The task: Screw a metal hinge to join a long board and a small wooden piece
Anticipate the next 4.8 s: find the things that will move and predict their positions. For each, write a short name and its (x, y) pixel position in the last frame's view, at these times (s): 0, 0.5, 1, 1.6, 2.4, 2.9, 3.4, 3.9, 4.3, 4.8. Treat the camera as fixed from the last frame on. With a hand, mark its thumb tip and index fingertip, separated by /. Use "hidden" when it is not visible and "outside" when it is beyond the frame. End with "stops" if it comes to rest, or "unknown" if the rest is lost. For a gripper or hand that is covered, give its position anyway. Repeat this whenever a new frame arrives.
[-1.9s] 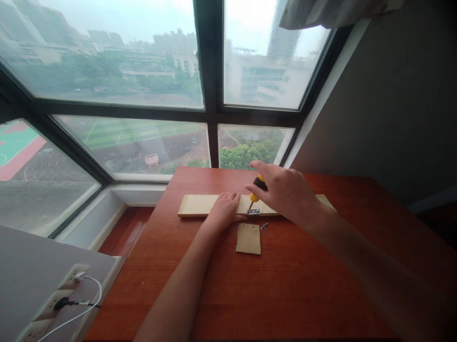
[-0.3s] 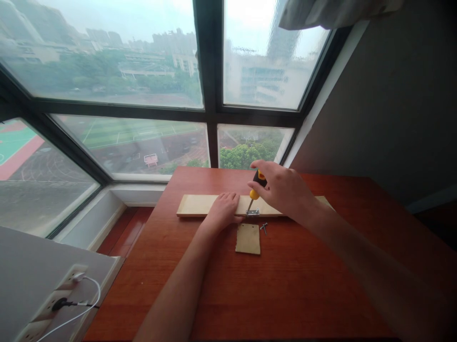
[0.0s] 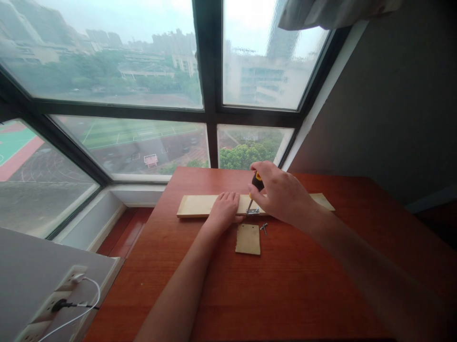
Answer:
right hand: (253, 183)/(252, 171) (249, 183)/(253, 173) (252, 187)/(248, 172) (248, 181)/(251, 168) (253, 174)/(250, 155) (248, 176)/(253, 165) (252, 175)/(255, 169) (254, 181)/(249, 167) (250, 180)/(254, 172) (256, 181)/(250, 165)

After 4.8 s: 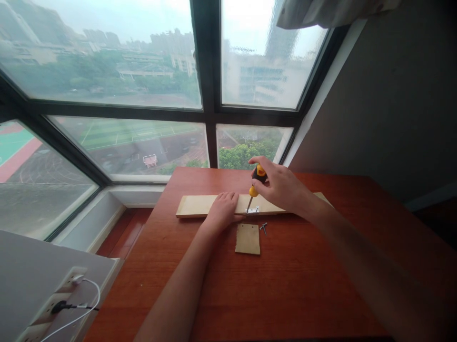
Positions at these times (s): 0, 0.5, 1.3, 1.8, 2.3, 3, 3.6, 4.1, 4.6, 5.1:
yellow and black screwdriver: (254, 189) (266, 180) (271, 185) stops
right hand: (255, 181)/(249, 165) (269, 173)/(261, 158) (269, 175)/(269, 163) (270, 178)/(265, 162) (272, 179)/(265, 163) (265, 176)/(268, 164) (263, 175)/(269, 162) (264, 173)/(266, 162) (266, 172)/(269, 161) (264, 172)/(266, 157)

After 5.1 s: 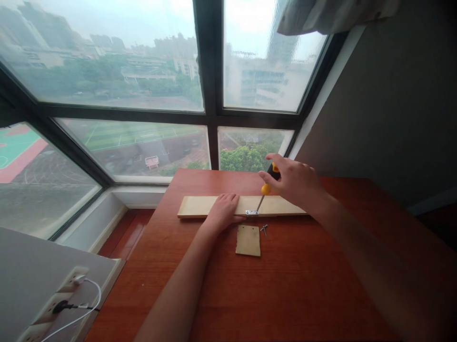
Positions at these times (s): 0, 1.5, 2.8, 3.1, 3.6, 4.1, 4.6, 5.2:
right hand: (265, 173)/(267, 159) (268, 180)/(261, 163) (264, 173)/(274, 164) (265, 178)/(264, 163) (266, 179)/(260, 162) (266, 178)/(264, 167) (266, 179)/(265, 169) (268, 174)/(270, 166)

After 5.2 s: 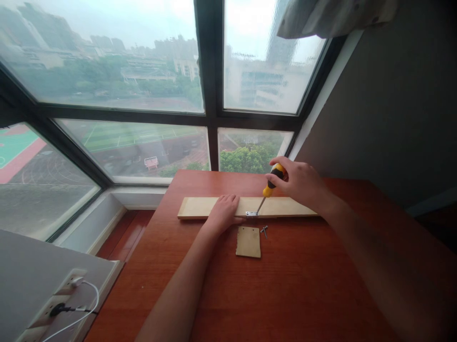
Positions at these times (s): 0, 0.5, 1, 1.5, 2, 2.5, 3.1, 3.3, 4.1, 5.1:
right hand: (268, 176)/(270, 167) (266, 175)/(271, 167) (267, 177)/(274, 168) (268, 176)/(272, 166) (264, 177)/(268, 162) (264, 176)/(268, 161) (267, 178)/(261, 160) (265, 178)/(264, 163) (260, 178)/(268, 166) (267, 176)/(262, 160)

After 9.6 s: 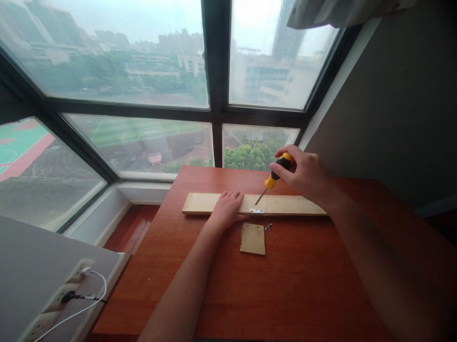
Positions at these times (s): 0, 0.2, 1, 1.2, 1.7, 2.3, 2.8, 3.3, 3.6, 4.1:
yellow and black screwdriver: (272, 179) (269, 184) (265, 187) (265, 188) (265, 189) (261, 191) (263, 189) (265, 186) (264, 186) (261, 188)
right hand: (273, 166)/(277, 159) (269, 172)/(272, 165) (263, 177)/(264, 169) (261, 177)/(266, 173) (262, 177)/(270, 172) (255, 178)/(264, 171) (259, 175)/(265, 161) (263, 171)/(269, 160) (260, 175)/(262, 164) (259, 178)/(258, 162)

